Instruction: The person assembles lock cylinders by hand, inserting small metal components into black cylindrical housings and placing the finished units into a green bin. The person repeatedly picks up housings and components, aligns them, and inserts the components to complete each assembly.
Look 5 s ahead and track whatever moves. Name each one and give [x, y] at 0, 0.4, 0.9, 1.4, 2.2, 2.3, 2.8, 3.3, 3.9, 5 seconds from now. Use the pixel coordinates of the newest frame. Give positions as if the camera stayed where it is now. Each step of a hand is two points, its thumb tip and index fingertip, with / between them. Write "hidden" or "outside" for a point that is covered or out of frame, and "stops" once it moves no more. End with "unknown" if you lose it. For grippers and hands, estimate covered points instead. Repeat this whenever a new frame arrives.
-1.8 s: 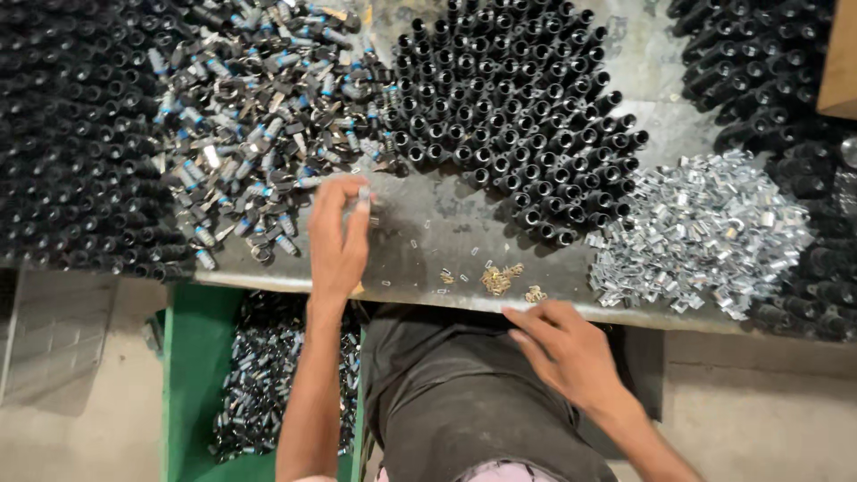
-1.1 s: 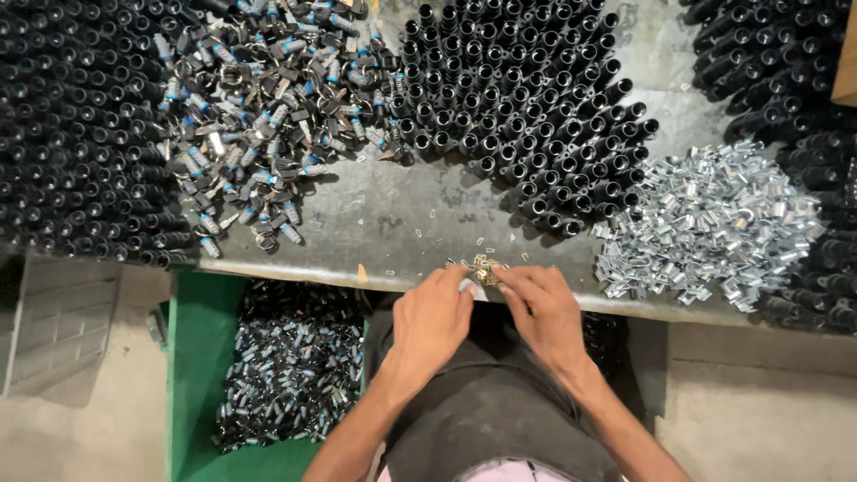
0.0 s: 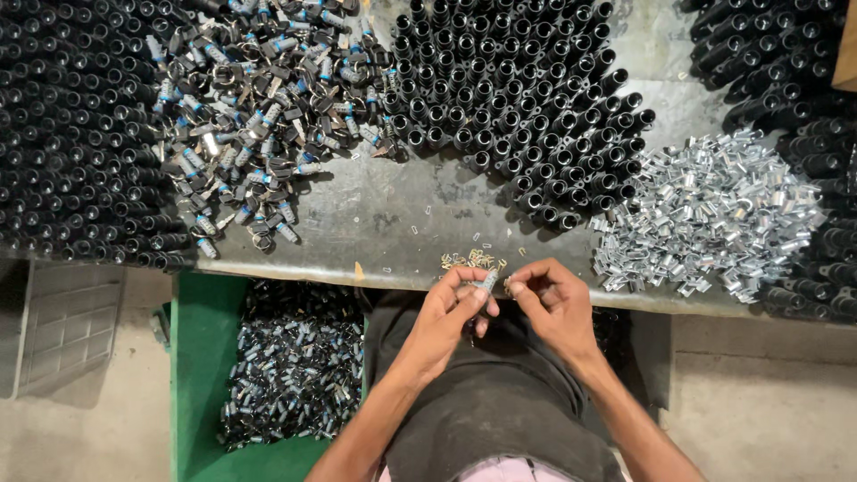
grey and blue lock cylinder with keys: [486, 283] [496, 280] [528, 284] [606, 273] [546, 289] hidden hidden hidden hidden hidden
grey and blue lock cylinder with keys: [371, 135] [371, 135] [371, 135] [371, 135] [371, 135] [371, 135] [364, 135] [368, 202] [493, 271] [527, 268]
black cylindrical housing: [532, 202] [532, 202] [532, 202] [532, 202] [532, 202] [532, 202] [532, 202] [532, 202] [532, 202] [506, 267]
left hand: [482, 291]/[488, 279] [489, 284]/[496, 276] [521, 291]/[529, 277] [558, 227]/[558, 218] [503, 289]/[517, 272] [492, 282]/[511, 265] [356, 153]/[359, 132] [365, 200]/[372, 181] [481, 279]/[488, 263] [511, 277]/[514, 250]
right hand: [514, 285]/[516, 276] [509, 285]/[518, 274] [546, 300]/[555, 289] [610, 273]/[600, 269] [517, 288]/[536, 274] [513, 292]/[520, 282] [569, 344]/[564, 316] [504, 300]/[501, 284] [506, 282]/[515, 272] [536, 280]/[534, 266]

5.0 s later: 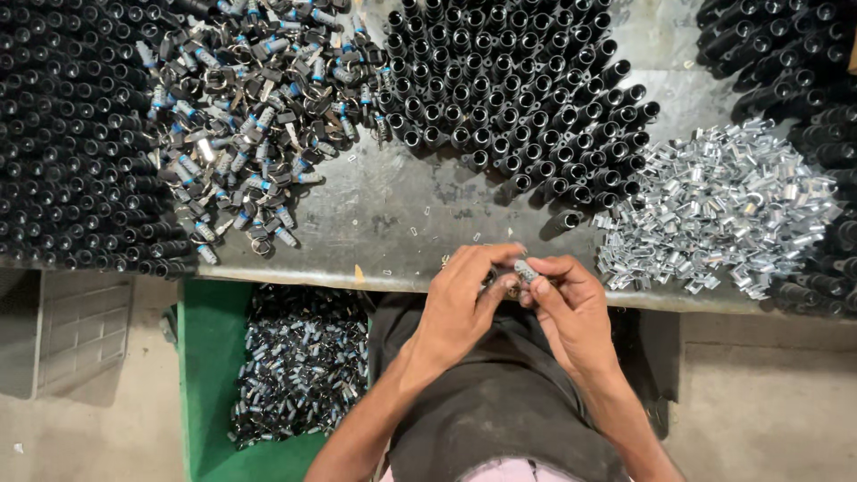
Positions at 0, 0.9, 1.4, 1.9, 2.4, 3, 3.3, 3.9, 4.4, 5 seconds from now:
grey and blue lock cylinder with keys: [308, 178] [308, 178] [292, 177] [275, 187] [463, 270] [472, 271] [476, 271] [479, 275] [475, 275] [464, 297]
grey and blue lock cylinder with keys: hidden hidden hidden [352, 207] [376, 209] stops
left hand: [509, 282]/[512, 254] [484, 285]/[506, 243] [291, 176]/[290, 165] [280, 190]/[280, 178] [455, 252]/[476, 265] [481, 281]/[472, 262] [481, 282]/[483, 257] [471, 278]/[488, 260] [465, 275]/[483, 266] [458, 303]/[463, 259]
right hand: [537, 282]/[535, 268] [494, 290]/[510, 279] [532, 336]/[529, 313] [499, 304]/[499, 296] [513, 280]/[516, 268] [505, 273]/[513, 265] [508, 278]/[514, 263] [505, 278]/[513, 269] [510, 290]/[510, 279] [494, 291]/[493, 282]

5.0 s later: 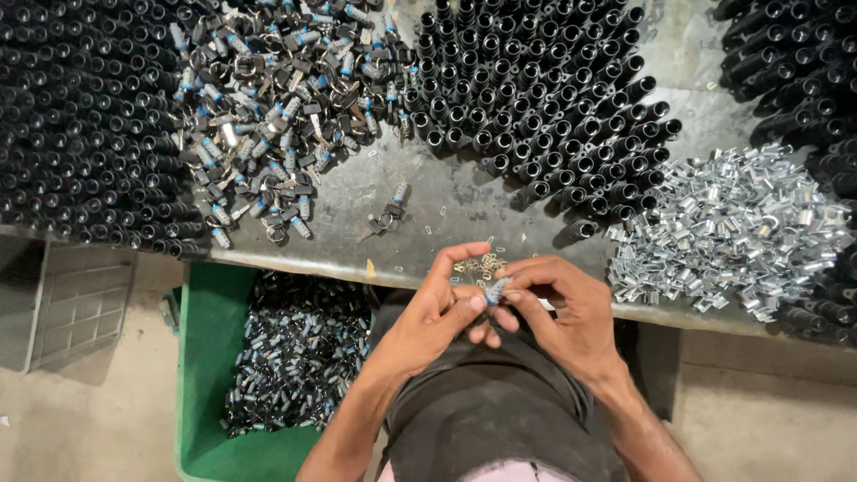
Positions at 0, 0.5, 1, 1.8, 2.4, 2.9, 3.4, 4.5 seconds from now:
grey and blue lock cylinder with keys: [495, 289] [507, 288] [520, 290] [539, 273] hidden hidden hidden hidden
grey and blue lock cylinder with keys: [398, 201] [398, 201] [398, 201] [398, 201] [398, 201] [398, 201] [401, 205] [589, 261]
black cylindrical housing: [498, 165] [498, 165] [498, 165] [528, 271] hidden hidden hidden hidden
left hand: [477, 300]/[482, 258] [494, 295]/[501, 284] [506, 296]/[509, 285] [530, 280]/[543, 262] [500, 295]/[523, 277] [517, 303]/[514, 261] [393, 201]/[410, 201] [510, 184]/[503, 168]
right hand: [512, 291]/[511, 282] [526, 292]/[534, 285] [533, 292]/[535, 280] [548, 283]/[549, 260] [531, 302]/[534, 291] [648, 368]/[642, 350] [516, 304]/[517, 290] [590, 265]/[573, 259]

